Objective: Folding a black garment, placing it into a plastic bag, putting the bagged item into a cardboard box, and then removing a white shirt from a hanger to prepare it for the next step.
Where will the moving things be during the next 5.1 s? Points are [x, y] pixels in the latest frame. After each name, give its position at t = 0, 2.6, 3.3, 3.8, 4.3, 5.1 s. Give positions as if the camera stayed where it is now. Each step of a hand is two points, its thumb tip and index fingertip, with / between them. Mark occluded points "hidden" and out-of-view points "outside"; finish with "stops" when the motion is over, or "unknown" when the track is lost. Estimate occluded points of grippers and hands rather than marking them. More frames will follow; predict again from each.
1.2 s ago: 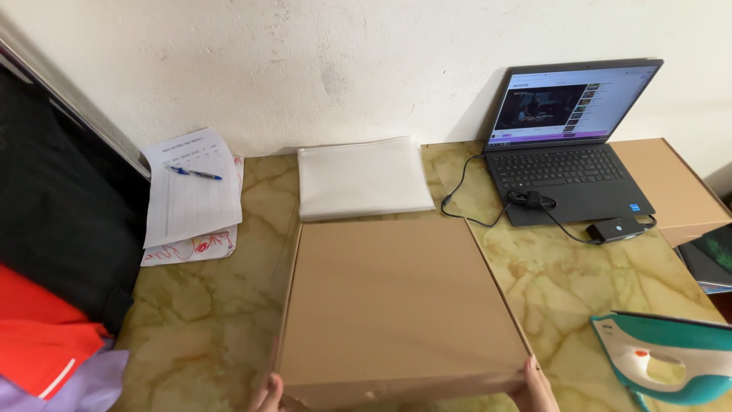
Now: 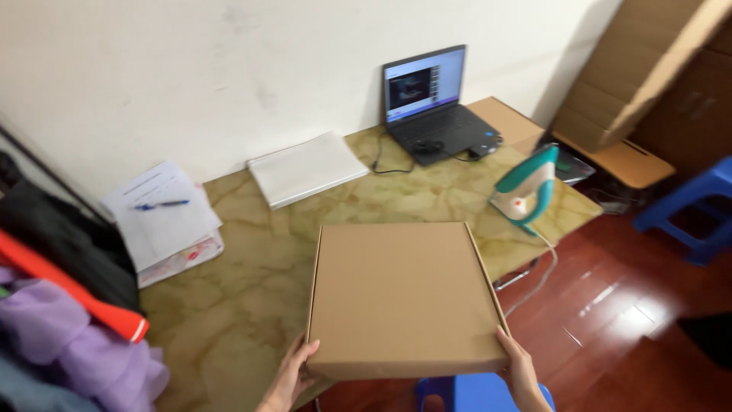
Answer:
flat brown cardboard box: [403, 295] outside [567, 218] [534, 197] [531, 183] [554, 187]
left hand: [317, 343]/[318, 327] [662, 225]/[628, 224] [545, 305]/[528, 303] [517, 291]/[505, 291] [510, 260]/[493, 265] unknown

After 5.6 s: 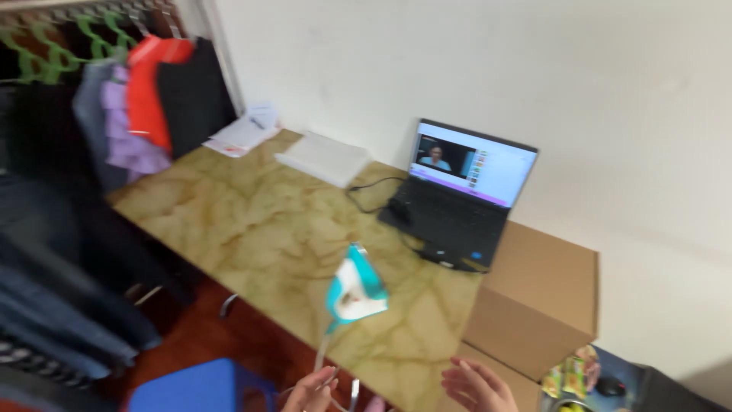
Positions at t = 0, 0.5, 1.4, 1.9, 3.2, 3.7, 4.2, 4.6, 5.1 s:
left hand: [321, 395]/[329, 372] outside [159, 301]/[166, 292] [235, 246]/[241, 243] [260, 213]/[269, 212] [310, 199]/[322, 198] [421, 280]/[436, 280] outside unknown
right hand: [463, 365]/[453, 360] [339, 351]/[336, 345] [306, 247]/[306, 249] [331, 245]/[331, 242] [333, 243]/[335, 244] [401, 287]/[404, 285] outside unknown

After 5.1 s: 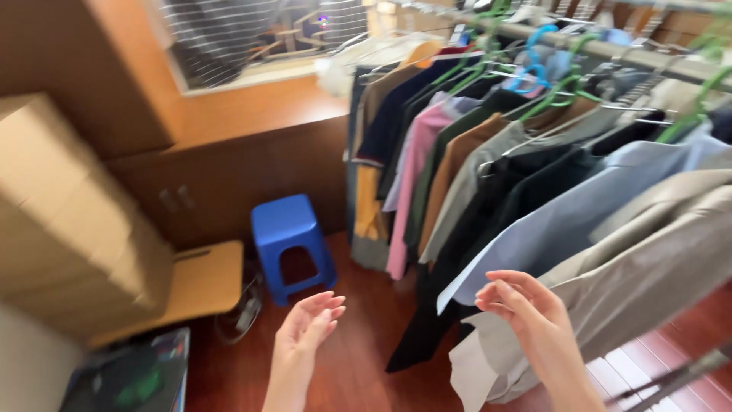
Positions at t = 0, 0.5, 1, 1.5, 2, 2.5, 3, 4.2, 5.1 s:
white short-sleeved shirt: [349, 66] [349, 66] [349, 66] [349, 66] [349, 66] [359, 81] [364, 91] [318, 103] [345, 107]
silver metal shirt hanger: hidden hidden [392, 43] [392, 43] [392, 43] [393, 35] [391, 36] [351, 70] [365, 72]
thin silver wire hanger: hidden hidden hidden [366, 43] [366, 43] [366, 43] [366, 43] [319, 94] [312, 106]
left hand: [326, 314]/[333, 298] [391, 223]/[399, 215] [299, 199]/[304, 195] [250, 130]/[255, 127] [305, 79]/[309, 76] [367, 54]/[371, 53] [383, 56]/[390, 54] [322, 78]/[309, 83] [307, 102]/[307, 111]
right hand: [503, 287]/[485, 279] [491, 248]/[482, 241] [369, 181]/[362, 184] [322, 114]/[317, 114] [355, 31]/[362, 25] [368, 23]/[394, 20] [376, 30]/[387, 28] [349, 56]/[353, 54] [363, 56]/[368, 54]

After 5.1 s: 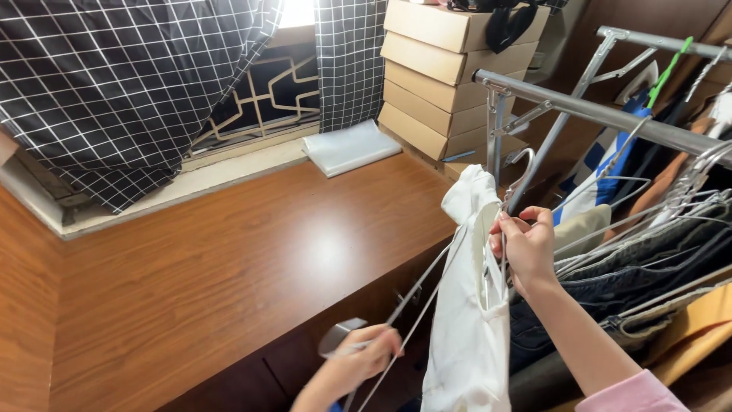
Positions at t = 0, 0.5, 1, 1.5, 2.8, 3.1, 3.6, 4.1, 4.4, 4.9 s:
white short-sleeved shirt: [467, 320] [422, 309] [374, 348] [392, 343] [388, 378] [392, 358] [402, 355] [403, 346] [398, 358] [418, 387]
silver metal shirt hanger: [501, 240] [422, 261] [392, 275] [397, 268] [439, 293] [473, 259] [517, 182] [525, 176] stops
thin silver wire hanger: [395, 326] [363, 282] [376, 276] [391, 268] [422, 299] [455, 265] [507, 185] [515, 177] stops
left hand: [393, 333]/[396, 357] [379, 249]/[384, 251] [398, 259]/[389, 247] [401, 251]/[378, 232] [385, 315]/[376, 327] [394, 306]/[384, 322] [393, 303]/[384, 323] [400, 293]/[388, 315] [396, 293]/[397, 302] [395, 342]/[396, 340]
right hand: [505, 215]/[523, 217] [421, 248]/[438, 236] [390, 260]/[391, 260] [398, 263]/[399, 251] [417, 251]/[411, 252] [460, 222]/[455, 217] [525, 151]/[532, 149] [529, 150]/[526, 163] [523, 211]/[583, 173] [463, 337]/[441, 312]

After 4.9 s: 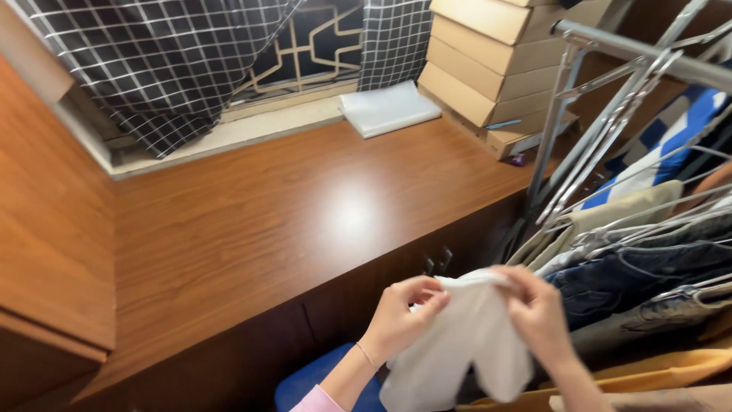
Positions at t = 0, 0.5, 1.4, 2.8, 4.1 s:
white short-sleeved shirt: [457, 343] [440, 353] outside hidden hidden
left hand: [446, 297]/[445, 296] [379, 358]/[367, 298] outside unknown
right hand: [510, 300]/[489, 275] [474, 271]/[458, 281] outside unknown

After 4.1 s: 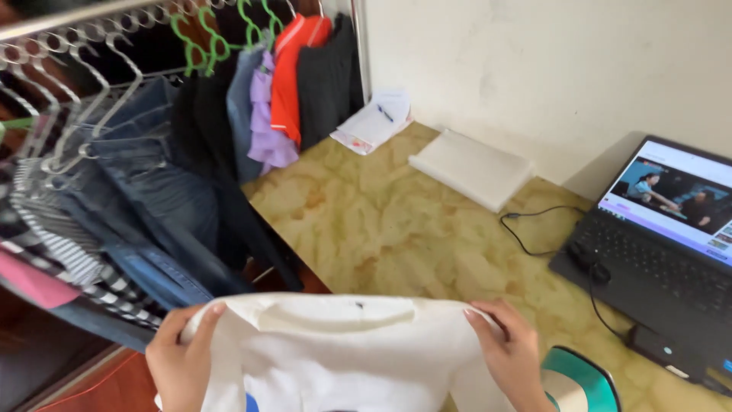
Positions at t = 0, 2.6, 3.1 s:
white short-sleeved shirt: [343, 360] [393, 261] [384, 255]
left hand: [217, 309]/[211, 311] [307, 273]/[305, 267] [302, 254]/[299, 259]
right hand: [470, 314]/[468, 310] [434, 330]/[434, 342] [427, 339]/[424, 352]

